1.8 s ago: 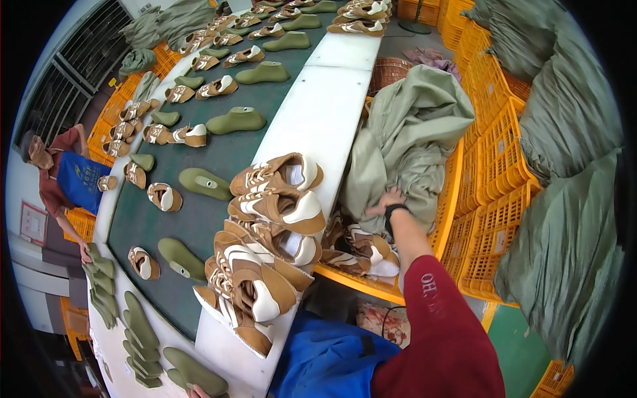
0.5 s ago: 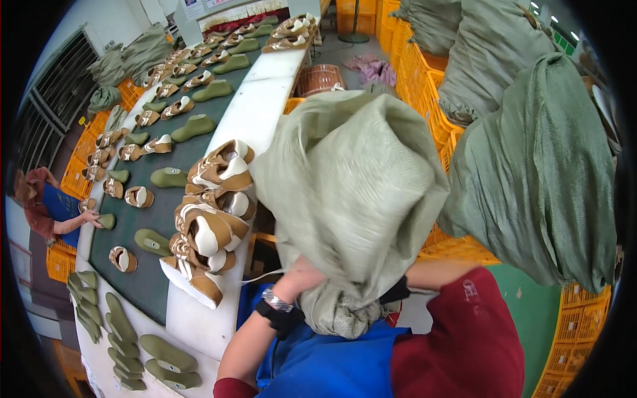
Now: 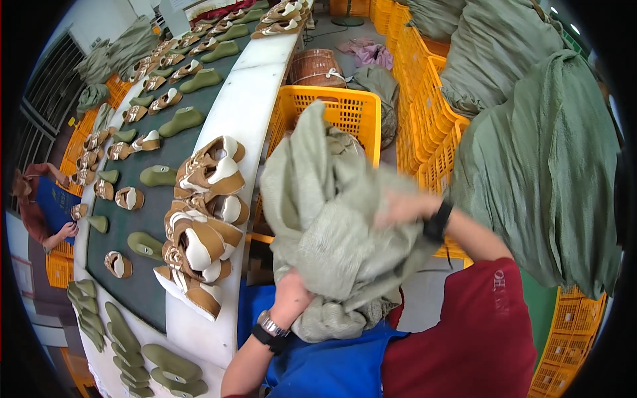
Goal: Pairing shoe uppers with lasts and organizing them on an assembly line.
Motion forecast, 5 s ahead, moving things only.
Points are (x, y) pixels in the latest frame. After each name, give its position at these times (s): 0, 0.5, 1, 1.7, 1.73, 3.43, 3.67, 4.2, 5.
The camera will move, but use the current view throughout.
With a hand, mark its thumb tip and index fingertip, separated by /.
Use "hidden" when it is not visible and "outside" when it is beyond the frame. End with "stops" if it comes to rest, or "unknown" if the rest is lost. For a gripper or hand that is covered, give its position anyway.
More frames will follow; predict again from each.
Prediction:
grey-green woven sack: (333, 229) (305, 224) (366, 172) (355, 225) (355, 225) (310, 225) (282, 279) (308, 190) (353, 234)
left hand: (313, 280)/(314, 272) (282, 266)/(289, 254) (270, 249)/(271, 246) (327, 341)/(324, 328) (321, 343)/(318, 331) (202, 294)/(157, 259) (179, 293)/(138, 258) (224, 296)/(184, 259) outside
right hand: (382, 224)/(371, 201) (321, 283)/(307, 254) (474, 113)/(471, 106) (449, 97)/(434, 97) (456, 94)/(441, 94) (395, 161)/(396, 152) (377, 315)/(357, 307) (359, 179)/(354, 169) (303, 214)/(294, 202)

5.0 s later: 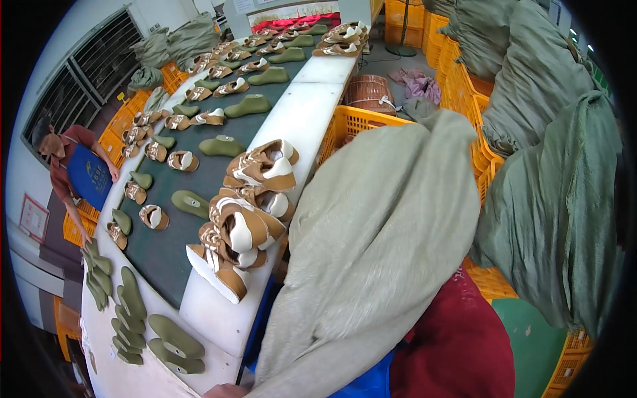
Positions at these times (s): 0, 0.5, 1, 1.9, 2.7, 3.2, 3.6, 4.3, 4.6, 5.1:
grey-green woven sack: (373, 254) (416, 194) (360, 212) (329, 225) (448, 69) (465, 109) (334, 288) (345, 227) (335, 275) (343, 269)
left hand: outside (263, 373)/(271, 365) (241, 318)/(243, 299) (301, 313)/(298, 285) (286, 316)/(291, 301) (296, 320)/(275, 288) (305, 324)/(296, 300) (275, 297)/(252, 269) (327, 312)/(289, 258) (309, 280)/(300, 287)
right hand: (332, 230)/(326, 217) (345, 196)/(340, 185) (375, 230)/(371, 223) (326, 360)/(310, 344) (567, 63)/(555, 44) (503, 45)/(485, 36) (333, 302)/(315, 307) (383, 246)/(376, 229) (357, 283)/(337, 295) (372, 308)/(374, 258)

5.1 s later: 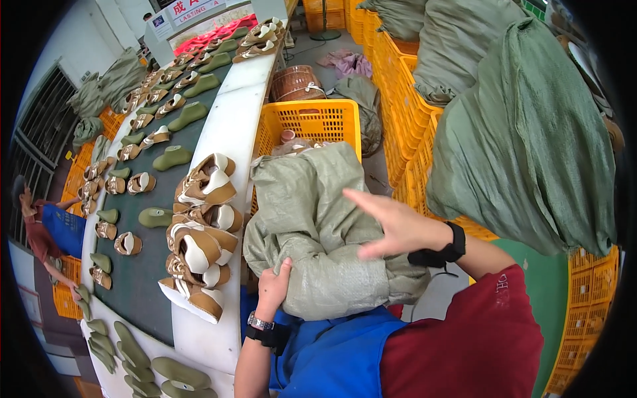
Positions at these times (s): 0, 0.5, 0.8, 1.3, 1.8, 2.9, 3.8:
grey-green woven sack: (318, 234) (317, 239) (345, 86) (323, 121) (325, 129) (309, 135) (290, 139)
left hand: (291, 260)/(285, 272) (280, 262)/(281, 264) (286, 280)/(272, 266) (271, 345)/(267, 342) (260, 379)/(262, 382) (264, 395)/(265, 396) outside
right hand: (360, 262)/(345, 213) (342, 265)/(328, 229) (352, 91)/(366, 83) (331, 147)/(330, 134) (326, 164)/(325, 150) (324, 142)/(316, 126) (202, 383)/(181, 374)

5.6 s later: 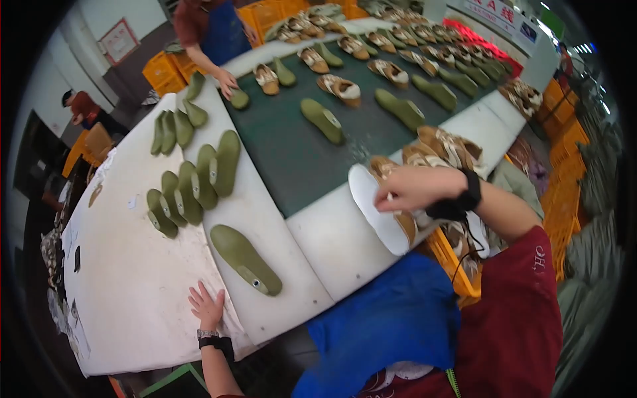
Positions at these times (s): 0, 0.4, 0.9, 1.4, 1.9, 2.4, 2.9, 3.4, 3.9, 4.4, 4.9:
green shoe last: (246, 259) (246, 259) (246, 259) (246, 259) (246, 259) (265, 237) (298, 165) (315, 149) stops
tan and white shoe upper: (383, 209) (387, 204) (300, 140) (293, 101) (299, 104) stops
tan and white shoe upper: (393, 174) (393, 174) (393, 174) (393, 174) (393, 174) (393, 174) (393, 174) (400, 185) (349, 223) (336, 189) (281, 129)
left hand: (225, 294)/(198, 284) (244, 310)/(213, 296) (246, 310)/(217, 299) (244, 315)/(219, 307) (243, 312)/(219, 302) (242, 306)/(219, 297) (242, 310)/(219, 301) (234, 306)/(214, 298) (233, 308)/(213, 300) (229, 309)/(213, 298) (221, 313)/(203, 305)
right hand: (384, 209)/(384, 207) (407, 242)/(408, 232) (327, 168)/(325, 149) (303, 111)/(303, 110) (239, 207)/(232, 195) (272, 232)/(265, 225) (299, 176)/(293, 164) (414, 231)/(415, 224) (385, 232)/(380, 229) (390, 176)/(377, 180) (269, 125)/(276, 121)

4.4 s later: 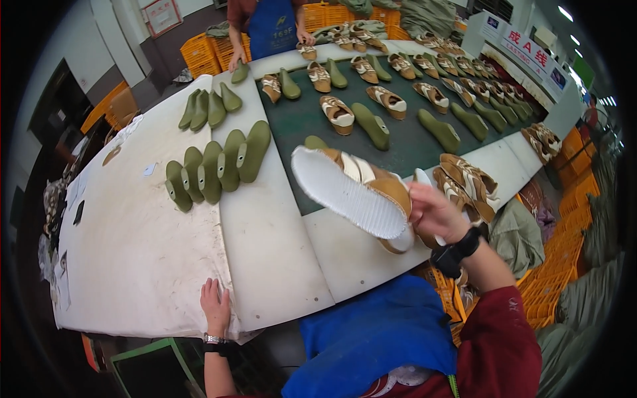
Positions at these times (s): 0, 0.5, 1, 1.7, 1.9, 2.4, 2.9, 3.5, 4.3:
tan and white shoe upper: (358, 194) (315, 132) (288, 135) (306, 125) stops
green shoe last: (254, 151) (254, 151) (254, 151) (260, 151) (257, 152) (263, 160) (291, 205) (299, 223) (299, 223)
green shoe last: (232, 160) (232, 160) (232, 160) (232, 160) (230, 161) (237, 174) (262, 225) (271, 234) (271, 234)
green shoe last: (211, 172) (211, 172) (211, 172) (211, 172) (211, 172) (215, 175) (235, 221) (244, 226) (244, 226)
green shoe last: (193, 174) (193, 174) (193, 174) (193, 174) (192, 173) (203, 182) (217, 230) (226, 244) (226, 244)
green shoe last: (178, 186) (178, 186) (178, 186) (178, 186) (174, 178) (183, 192) (196, 241) (207, 259) (207, 259)
left hand: (226, 293)/(212, 280) (217, 295)/(201, 284) (216, 300)/(200, 290) (176, 217)/(172, 200) (192, 176)/(173, 172) (209, 189)/(200, 194) (228, 247)/(218, 253) (409, 306)/(416, 269) (283, 372)/(272, 340)
right hand: (412, 189)/(400, 190) (304, 123)/(311, 121) (290, 142)/(287, 132) (247, 149)/(253, 136) (229, 165)/(236, 150) (232, 174)/(237, 162) (253, 239)/(258, 218) (437, 247)/(443, 223) (432, 244)/(441, 218)

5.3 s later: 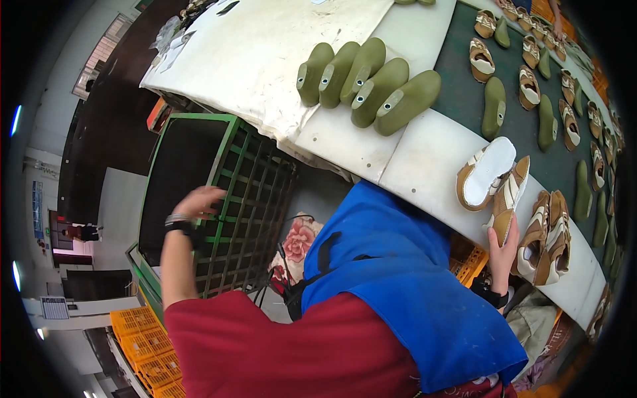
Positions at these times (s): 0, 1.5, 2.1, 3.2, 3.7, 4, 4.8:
left hand: (222, 206)/(219, 205) (240, 310)/(238, 310) outside (498, 100)/(501, 94) (455, 108)/(459, 99) (369, 83)/(355, 62) (365, 88)/(348, 78)
right hand: (492, 229)/(512, 212) (492, 232)/(510, 209) (490, 227)/(510, 206) (416, 165)/(425, 137) (392, 155)/(387, 148) (395, 114)/(400, 95) (375, 97)/(384, 91)

